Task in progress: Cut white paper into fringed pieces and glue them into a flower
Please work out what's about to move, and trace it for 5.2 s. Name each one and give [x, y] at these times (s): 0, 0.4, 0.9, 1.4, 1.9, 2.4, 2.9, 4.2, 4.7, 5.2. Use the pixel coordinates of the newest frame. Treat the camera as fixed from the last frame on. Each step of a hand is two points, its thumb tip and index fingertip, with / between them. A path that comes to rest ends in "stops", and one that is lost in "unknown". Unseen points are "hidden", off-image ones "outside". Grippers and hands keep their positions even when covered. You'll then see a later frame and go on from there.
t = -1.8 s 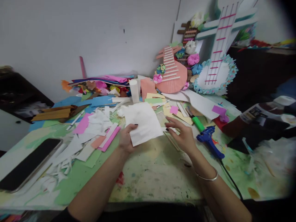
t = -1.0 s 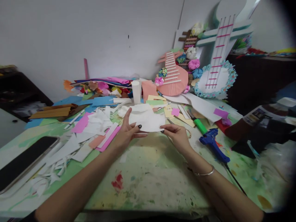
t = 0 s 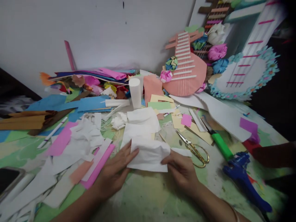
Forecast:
white paper sheet: [149, 154] [147, 159] [148, 161] [149, 157] [149, 156] [150, 156] [149, 155] [152, 154] [151, 155] [150, 155]
left hand: [129, 166]/[136, 151] [132, 175]/[145, 175] [137, 180]/[142, 182] [140, 177]/[136, 180] [140, 173]/[133, 178] [140, 170]/[129, 179] [139, 171]/[129, 177] [142, 183]/[167, 174] [140, 184]/[157, 175] [129, 186]/[144, 179]
right hand: [170, 164]/[163, 168] [164, 166]/[159, 165] [166, 178]/[161, 183] [167, 170]/[166, 175] [168, 168]/[170, 174] [168, 168]/[171, 175] [168, 168]/[171, 173] [172, 178]/[164, 174] [167, 184]/[159, 178] [168, 178]/[164, 179]

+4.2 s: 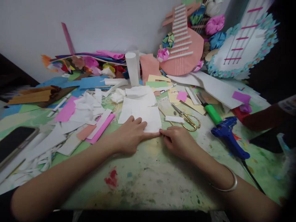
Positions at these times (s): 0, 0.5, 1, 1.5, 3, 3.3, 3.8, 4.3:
white paper sheet: [148, 120] [147, 120] [146, 121] [146, 121] [148, 122] [142, 129] [152, 135] [153, 139]
gold-handled scissors: [185, 117] [185, 117] [185, 117] [185, 117] [186, 117] [192, 106] [185, 107] [189, 104]
small folded white paper strip: [174, 119] [174, 119] [174, 119] [174, 119] [174, 119] [173, 121] [172, 124] [170, 127]
left hand: [139, 141]/[160, 133] [138, 140]/[152, 134] [128, 141]/[141, 137] [122, 144]/[133, 140] [158, 116]/[153, 114] [153, 110]/[146, 110] [172, 112]/[171, 116] [171, 131]/[170, 128]
right hand: [165, 136]/[158, 135] [160, 138]/[154, 136] [161, 136]/[158, 138] [168, 135]/[165, 139] [187, 124]/[189, 113] [189, 114]/[189, 104] [181, 114]/[182, 101] [185, 112]/[187, 98]

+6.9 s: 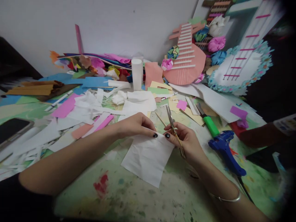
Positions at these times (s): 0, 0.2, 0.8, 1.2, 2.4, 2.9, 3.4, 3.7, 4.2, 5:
white paper sheet: [148, 157] [149, 157] [148, 160] [147, 157] [153, 146] [141, 118] [143, 121] [143, 123] [140, 125] [133, 138]
gold-handled scissors: [174, 131] [179, 130] [174, 135] [177, 134] [184, 126] [176, 140] [173, 142] [173, 142] [173, 142] [168, 149]
small folded white paper strip: hidden hidden hidden [160, 139] [163, 129] hidden hidden hidden hidden hidden
left hand: [157, 136]/[157, 138] [159, 135]/[157, 138] [158, 137]/[160, 141] [156, 134]/[156, 137] [156, 125]/[156, 124] [143, 103]/[142, 102] [145, 107]/[144, 106] [145, 105]/[142, 105] [143, 117]/[142, 112] [149, 135]/[153, 132]
right hand: [164, 135]/[167, 131] [165, 134]/[170, 132] [162, 139]/[167, 136] [166, 138]/[170, 134] [171, 131]/[177, 128] [182, 145]/[169, 146] [180, 144]/[164, 151] [180, 147]/[161, 151] [182, 149]/[157, 150] [170, 160]/[157, 154]

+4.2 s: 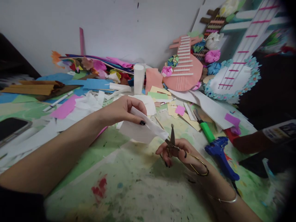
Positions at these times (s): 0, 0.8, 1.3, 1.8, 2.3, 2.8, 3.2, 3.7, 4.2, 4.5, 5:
white paper sheet: [141, 129] [135, 142] [138, 147] [140, 155] [133, 162] [135, 165] [136, 168] [136, 169] [136, 169] [137, 170] [143, 160]
gold-handled scissors: [173, 147] [168, 154] [173, 157] [176, 164] [179, 167] [176, 166] [173, 166] [170, 165] [171, 166] [171, 168] [172, 161]
left hand: [144, 122]/[144, 117] [150, 139]/[155, 136] [151, 149]/[152, 143] [146, 151]/[150, 157] [146, 156]/[147, 161] [148, 160]/[150, 159] [152, 161]/[151, 164] [152, 161]/[150, 165] [151, 163]/[150, 166] [151, 163]/[150, 168] [144, 157]/[157, 144]
right hand: [182, 154]/[157, 154] [170, 164]/[157, 158] [179, 172]/[159, 160] [184, 180]/[164, 173] [181, 177]/[168, 180] [179, 176]/[165, 181] [177, 177]/[164, 181] [171, 175]/[162, 180] [168, 179]/[163, 181] [166, 184]/[163, 184] [169, 176]/[165, 175]

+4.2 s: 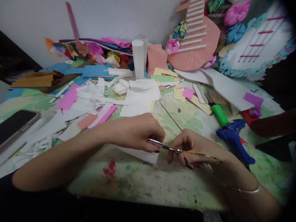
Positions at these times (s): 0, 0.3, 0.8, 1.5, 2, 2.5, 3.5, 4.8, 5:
white paper sheet: [141, 154] [142, 155] [146, 146] [153, 116] [148, 124] [142, 127] [149, 133] [158, 117] [159, 116]
gold-handled scissors: [178, 151] [178, 152] [179, 146] [189, 133] [184, 140] [179, 139] [182, 140] [181, 134] [182, 134]
left hand: [156, 148]/[155, 151] [156, 148]/[155, 152] [148, 142]/[161, 129] [147, 113]/[148, 109] [141, 120]/[148, 117] [144, 128]/[149, 122] [148, 130]/[151, 123] [155, 107]/[149, 93] [156, 108]/[152, 84]
right hand: [175, 164]/[170, 165] [173, 168]/[170, 167] [176, 160]/[171, 159] [188, 146]/[173, 145] [193, 152]/[162, 149] [179, 147]/[157, 145] [190, 142]/[161, 122] [188, 139]/[168, 127] [188, 139]/[168, 125]

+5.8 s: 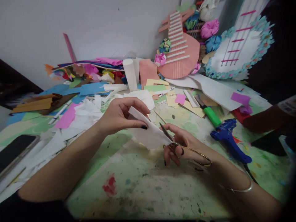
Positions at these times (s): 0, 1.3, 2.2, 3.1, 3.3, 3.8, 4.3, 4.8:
white paper sheet: [149, 134] [147, 140] [148, 144] [147, 148] [146, 146] stops
left hand: [147, 125]/[146, 114] [151, 131]/[156, 118] [154, 135]/[152, 132] [154, 137]/[153, 133] [153, 136]/[153, 132] [154, 137]/[155, 134] [151, 134]/[151, 134] [151, 133]/[149, 133]
right hand: [176, 151]/[158, 134] [175, 155]/[158, 138] [164, 162]/[165, 146] [176, 158]/[162, 144] [181, 154]/[161, 142] [183, 155]/[163, 141] [181, 153]/[164, 140] [181, 153]/[165, 141]

